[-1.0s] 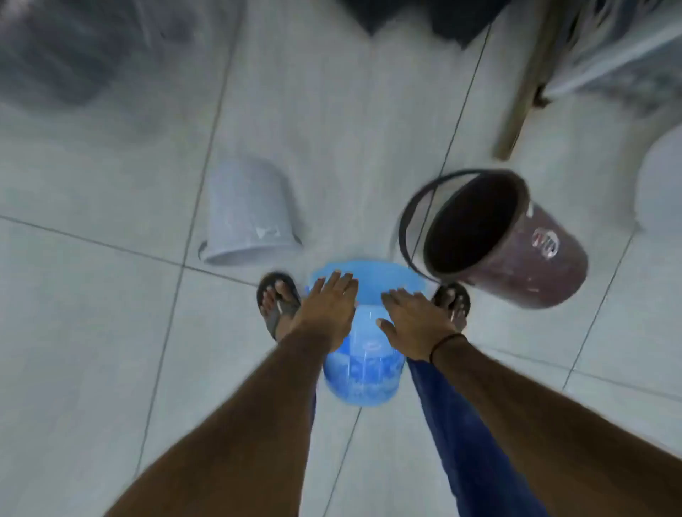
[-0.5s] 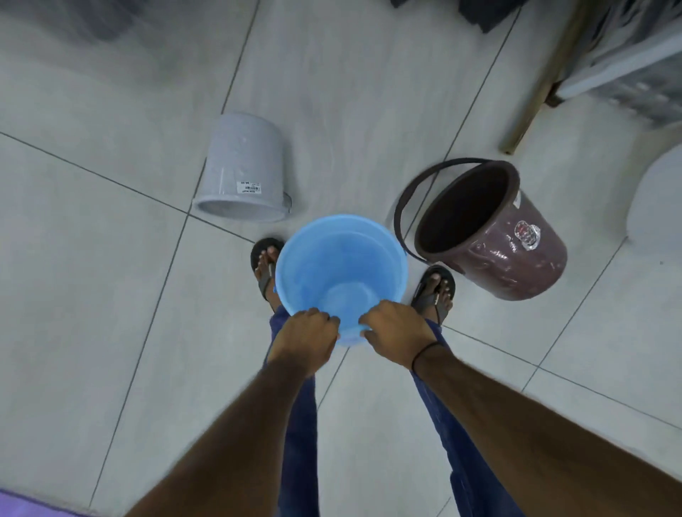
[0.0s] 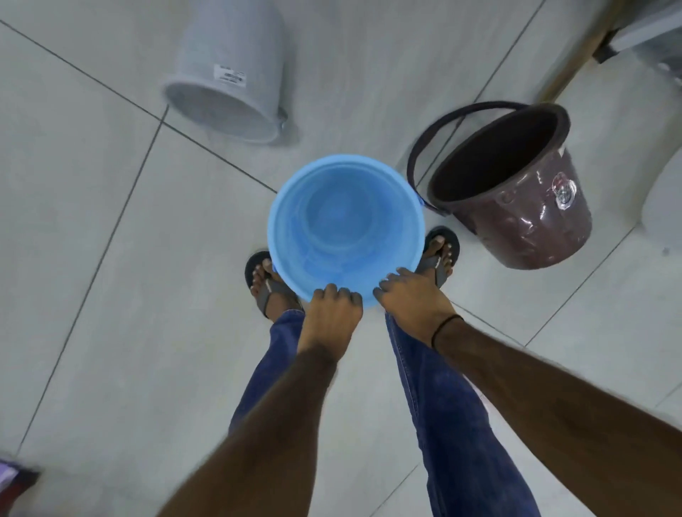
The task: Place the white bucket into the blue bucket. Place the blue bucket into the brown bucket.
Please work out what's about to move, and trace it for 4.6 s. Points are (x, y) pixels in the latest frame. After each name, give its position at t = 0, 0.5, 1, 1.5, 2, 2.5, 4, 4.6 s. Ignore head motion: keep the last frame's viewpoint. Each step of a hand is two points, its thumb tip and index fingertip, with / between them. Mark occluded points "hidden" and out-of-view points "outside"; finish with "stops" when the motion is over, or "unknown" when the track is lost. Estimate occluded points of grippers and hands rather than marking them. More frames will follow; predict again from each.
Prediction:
blue plastic bucket: (345, 230) (343, 237) (343, 237) (343, 237) (343, 237) (343, 237) (343, 237) (351, 246)
brown plastic bucket: (511, 187) (511, 190) (518, 156) (509, 121) (524, 124) stops
small white bucket: (228, 72) (228, 72) (228, 72) (228, 72) (228, 72) (247, 70) (352, 236) (344, 245)
left hand: (334, 319)/(345, 311) (490, 220)/(482, 196) (515, 206)/(525, 178) (479, 213)/(495, 194) (448, 105)/(463, 105) (248, 61)/(277, 102) (289, 335)/(312, 314) (300, 249)/(292, 253)
right hand: (398, 297)/(386, 296) (510, 176)/(497, 153) (583, 165)/(579, 160) (557, 193)/(547, 198) (512, 199)/(513, 178) (176, 74)/(209, 122) (419, 360)/(413, 346) (401, 253)/(426, 259)

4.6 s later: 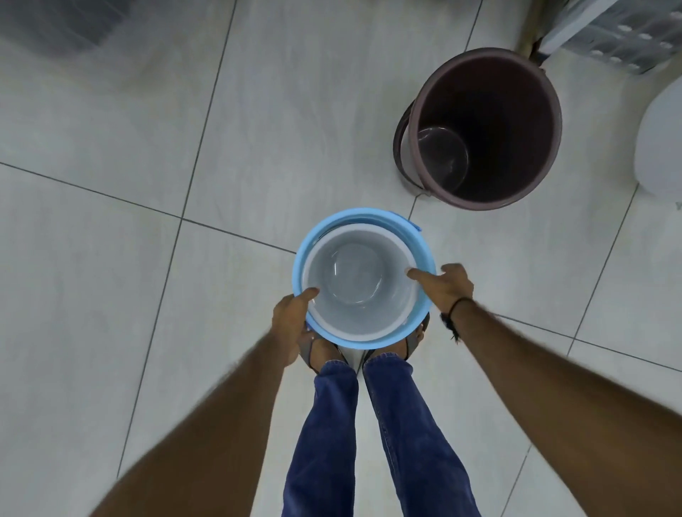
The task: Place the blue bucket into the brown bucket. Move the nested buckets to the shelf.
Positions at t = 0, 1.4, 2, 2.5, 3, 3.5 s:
blue plastic bucket: (363, 278) (551, 91) (485, 146) (485, 96) hidden hidden
brown plastic bucket: (480, 130) (480, 130) (480, 130) (476, 96) hidden hidden
small white bucket: (359, 281) (514, 115) (465, 160) (449, 125) hidden hidden
left hand: (318, 291)/(312, 298) (488, 91)/(466, 82) (460, 161)/(417, 168) (422, 91)/(371, 106) unknown
right hand: (409, 271)/(435, 271) (658, 98)/(650, 81) (559, 149)/(556, 142) (602, 120)/(606, 97) unknown

